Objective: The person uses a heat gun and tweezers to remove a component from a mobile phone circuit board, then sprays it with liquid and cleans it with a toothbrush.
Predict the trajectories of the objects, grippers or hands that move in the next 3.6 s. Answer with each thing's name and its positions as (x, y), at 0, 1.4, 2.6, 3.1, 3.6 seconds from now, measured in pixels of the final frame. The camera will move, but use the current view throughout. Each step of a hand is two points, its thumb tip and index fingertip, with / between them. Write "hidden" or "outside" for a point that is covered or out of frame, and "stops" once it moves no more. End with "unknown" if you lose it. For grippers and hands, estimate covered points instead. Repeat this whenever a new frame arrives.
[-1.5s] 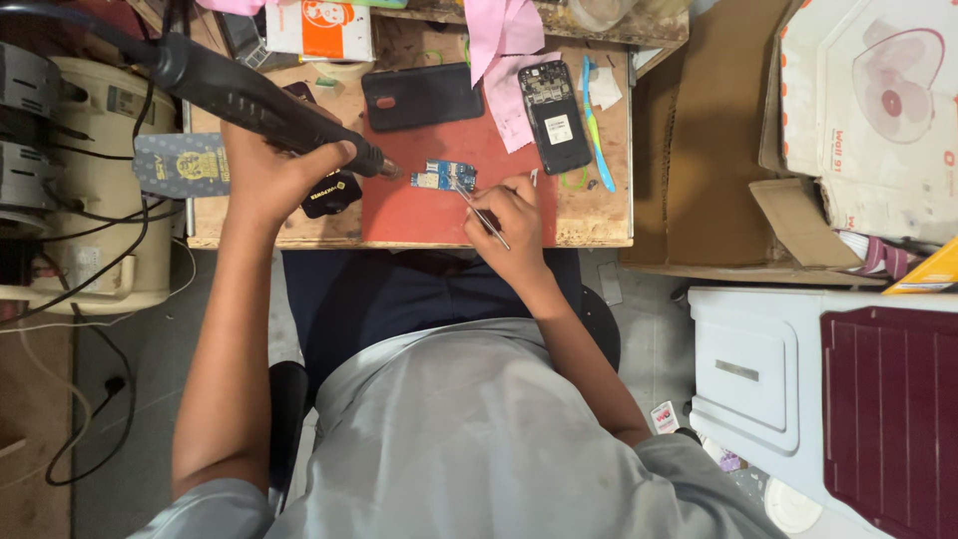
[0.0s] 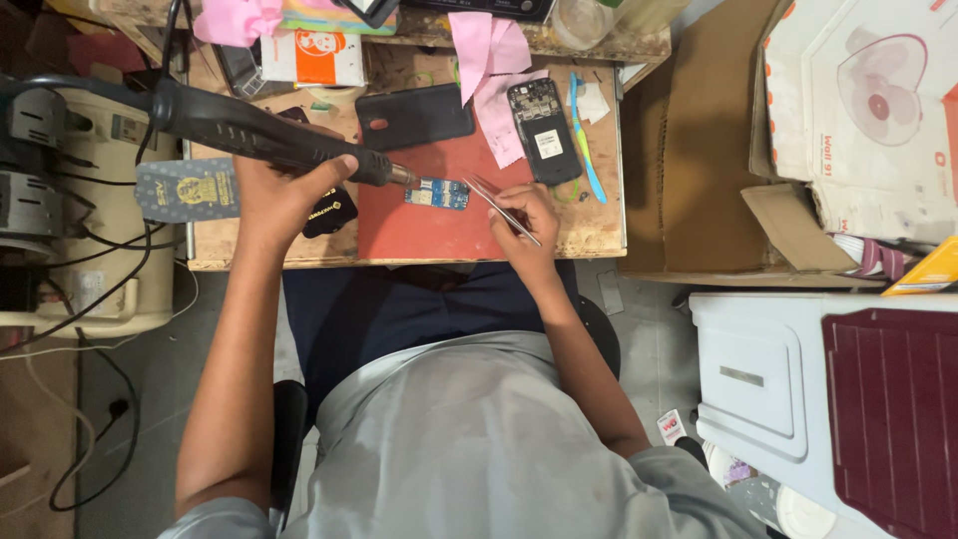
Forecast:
black heat gun: (269, 136) (276, 144) (82, 107) hidden hidden
left hand: (347, 162)/(335, 144) (353, 167)/(342, 148) (147, 100)/(91, 80) outside outside

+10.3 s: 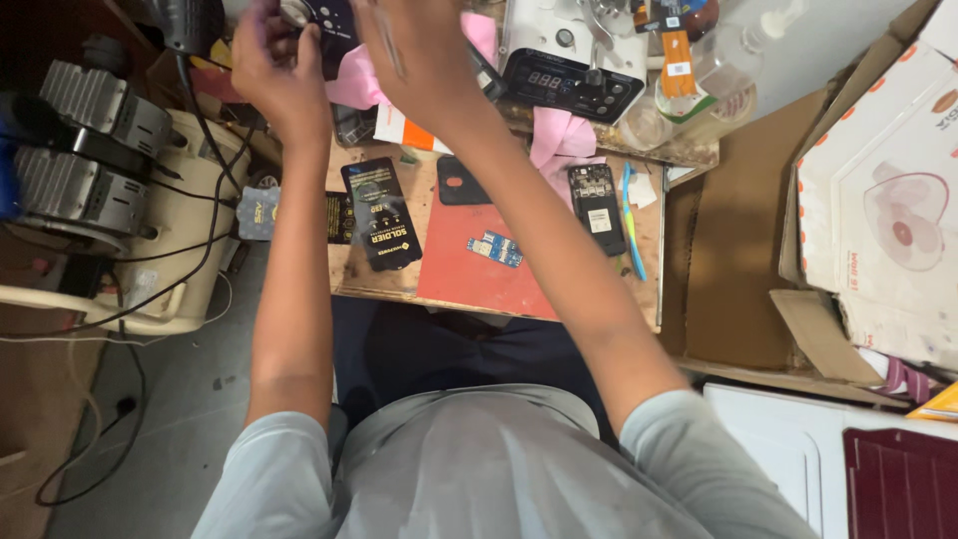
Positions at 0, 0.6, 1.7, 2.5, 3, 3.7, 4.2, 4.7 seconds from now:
metal tweezers: hidden (547, 265) (601, 273) stops
left hand: (308, 27)/(276, 1) (304, 16)/(289, 14) (299, 12)/(291, 25) (298, 14)/(291, 30) (296, 16)/outside (278, 26)/outside (285, 23)/outside (290, 23)/outside

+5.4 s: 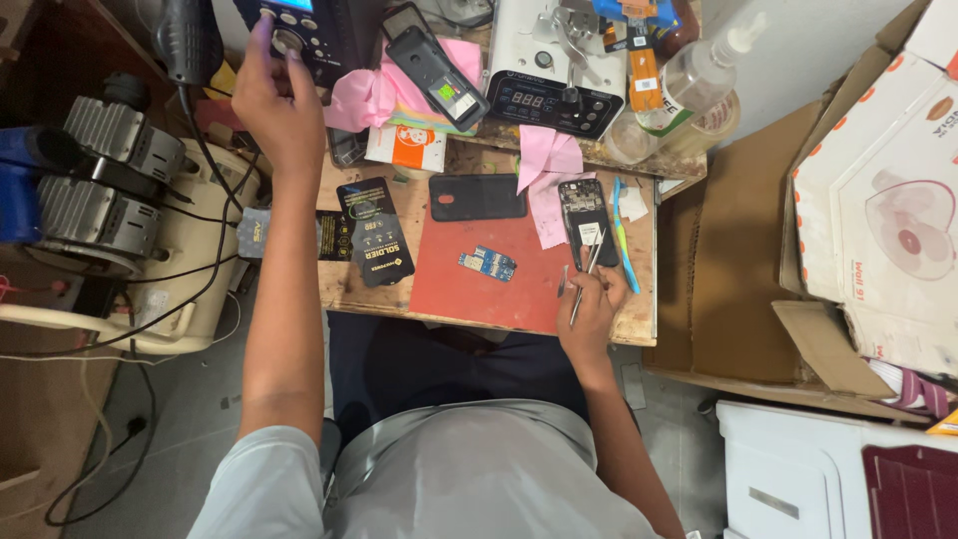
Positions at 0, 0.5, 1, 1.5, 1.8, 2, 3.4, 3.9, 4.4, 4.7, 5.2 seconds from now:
left hand: (290, 57)/(265, 16) (295, 56)/(265, 9) (295, 57)/(266, 6) (298, 58)/(267, 7) (297, 59)/(265, 9) (297, 61)/(269, 11) (285, 93)/(275, 65) (292, 90)/(289, 66) stops

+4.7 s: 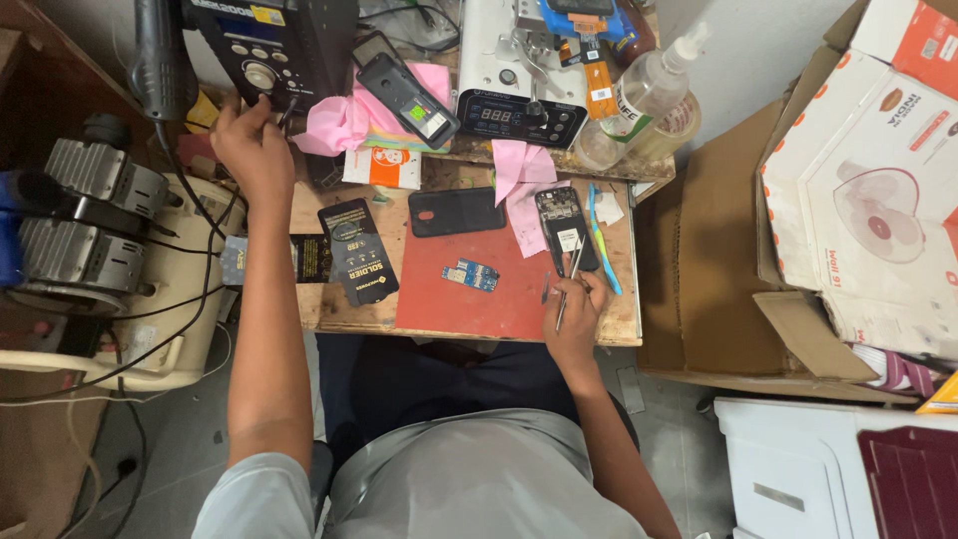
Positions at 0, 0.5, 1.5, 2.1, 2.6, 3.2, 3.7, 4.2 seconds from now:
metal tweezers: (567, 289) (565, 286) (579, 285) (577, 284) (583, 266) stops
clear spray bottle: (638, 103) (638, 103) (638, 103) (638, 103) (638, 103) (655, 162) (555, 350) (581, 346)
left hand: (267, 126)/(266, 100) (265, 123)/(265, 99) (442, 274)/(446, 259) (447, 280)/(446, 266) (441, 273)/(440, 258) stops
right hand: (555, 292)/(557, 284) (554, 293)/(557, 284) (554, 286)/(547, 271) (537, 284)/(538, 275) (572, 230)/(599, 240) (641, 151)/(740, 106) (521, 329)/(536, 265) (558, 321)/(575, 265)

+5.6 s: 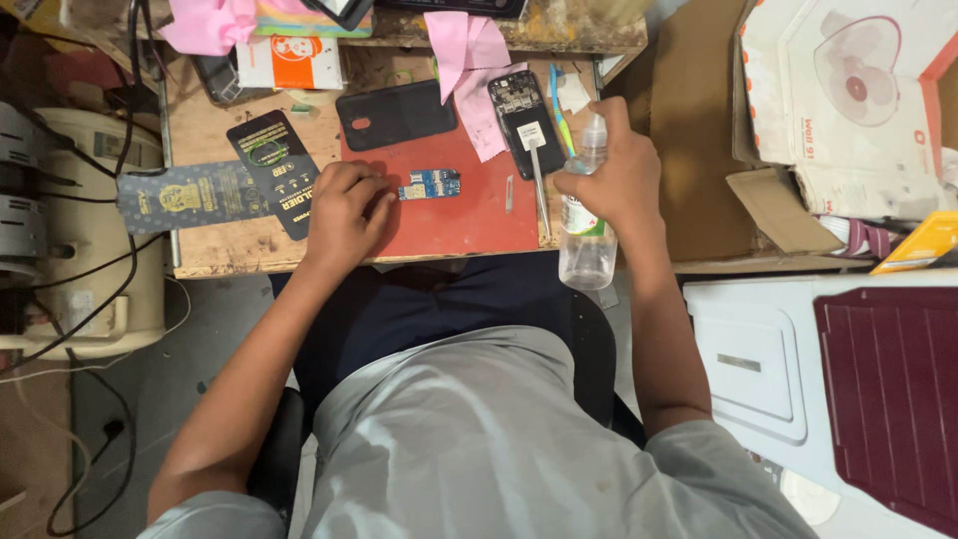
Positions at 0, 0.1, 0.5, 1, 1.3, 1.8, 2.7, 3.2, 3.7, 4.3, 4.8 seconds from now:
clear spray bottle: (588, 213) (584, 209) (569, 229) (535, 276) (536, 282) (533, 272) (589, 139) (570, 71) (554, 14) stops
right hand: (556, 174)/(596, 108) (555, 176)/(598, 110) (541, 194)/(578, 127) (502, 257)/(504, 189) (505, 263)/(506, 195) (504, 252)/(513, 187) (576, 122)/(653, 49) unknown

